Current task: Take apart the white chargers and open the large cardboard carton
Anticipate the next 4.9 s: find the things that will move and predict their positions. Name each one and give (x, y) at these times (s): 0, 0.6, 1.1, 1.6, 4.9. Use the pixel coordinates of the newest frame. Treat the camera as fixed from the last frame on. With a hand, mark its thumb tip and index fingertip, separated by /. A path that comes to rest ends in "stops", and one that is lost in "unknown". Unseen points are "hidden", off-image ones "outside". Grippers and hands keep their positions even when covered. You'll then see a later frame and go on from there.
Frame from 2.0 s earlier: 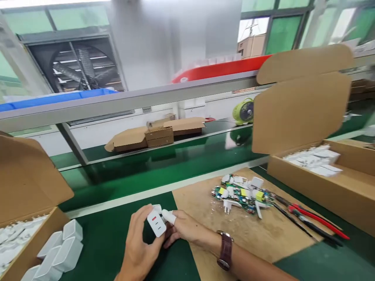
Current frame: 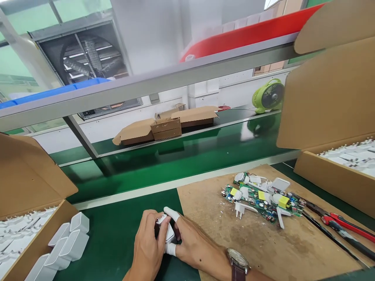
white USB charger: (166, 230) (166, 203) (172, 193) stops
white charger shell: (41, 270) (41, 270) (41, 270) (49, 261) hidden
left hand: (164, 218)/(165, 219) (169, 205)/(164, 194) (159, 210)/(151, 190) (50, 269)/(53, 246) unknown
right hand: (163, 248)/(164, 209) (180, 237)/(183, 232) (186, 232)/(185, 231) (188, 227)/(185, 230) (207, 243)/(198, 221)

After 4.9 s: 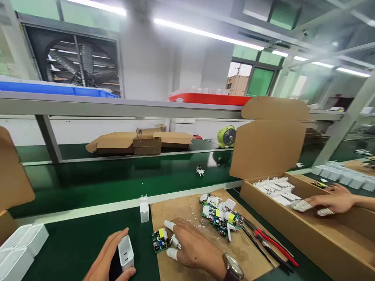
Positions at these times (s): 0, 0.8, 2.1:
green circuit board with plug cap: (161, 240) (141, 227) (139, 236)
right hand: (171, 254)/(165, 233) (156, 232)/(142, 217) (158, 250)/(139, 226)

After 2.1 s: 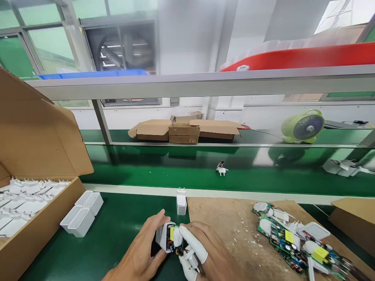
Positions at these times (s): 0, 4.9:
white charger shell: (163, 237) (171, 246)
green circuit board with plug cap: (177, 238) (170, 232)
left hand: (161, 244)/(163, 212) (159, 243)/(164, 225)
right hand: (199, 263)/(178, 228) (174, 255)/(164, 245)

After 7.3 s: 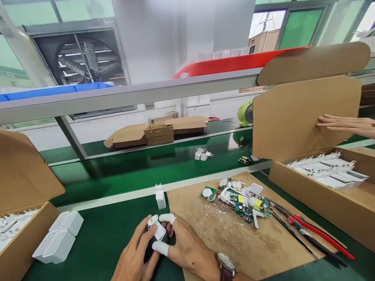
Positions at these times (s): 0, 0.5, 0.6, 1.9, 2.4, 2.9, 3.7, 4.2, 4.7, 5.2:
white charger shell: (157, 229) (154, 225) (145, 208) (153, 198) stops
white charger shell: (59, 247) (59, 247) (59, 247) hidden hidden hidden (141, 231) (143, 231) stops
green circuit board with plug cap: (246, 160) (246, 160) (246, 160) (246, 160) (211, 175) (179, 188) (119, 225) (122, 223) (131, 220) (129, 217)
left hand: (151, 244)/(156, 226) (150, 234)/(153, 221) (145, 215)/(145, 206) unknown
right hand: (158, 247)/(157, 227) (159, 243)/(158, 227) (161, 238)/(160, 223) (170, 236)/(167, 231) (215, 171)/(214, 167) (197, 193)/(188, 186) (165, 224)/(158, 206) (168, 238)/(153, 220) (169, 243)/(152, 220) (170, 242)/(150, 218)

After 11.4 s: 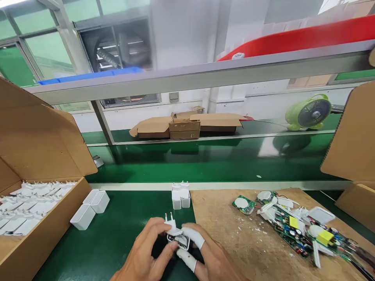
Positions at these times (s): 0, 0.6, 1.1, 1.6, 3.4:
white charger shell: (178, 240) (179, 239) (179, 236) (184, 234) (170, 204)
green circuit board with plug cap: (178, 237) (181, 225) (183, 216) hidden hidden
white charger shell: (83, 217) (83, 217) (83, 217) (83, 217) (148, 230)
left hand: (169, 241)/(172, 229) (182, 257)/(170, 218) (188, 263)/(177, 218) (178, 251)/(185, 232) (148, 234)/(143, 237)
right hand: (189, 251)/(178, 234) (185, 230)/(175, 232) (183, 234)/(178, 226) (188, 243)/(184, 231) (192, 253)/(185, 235)

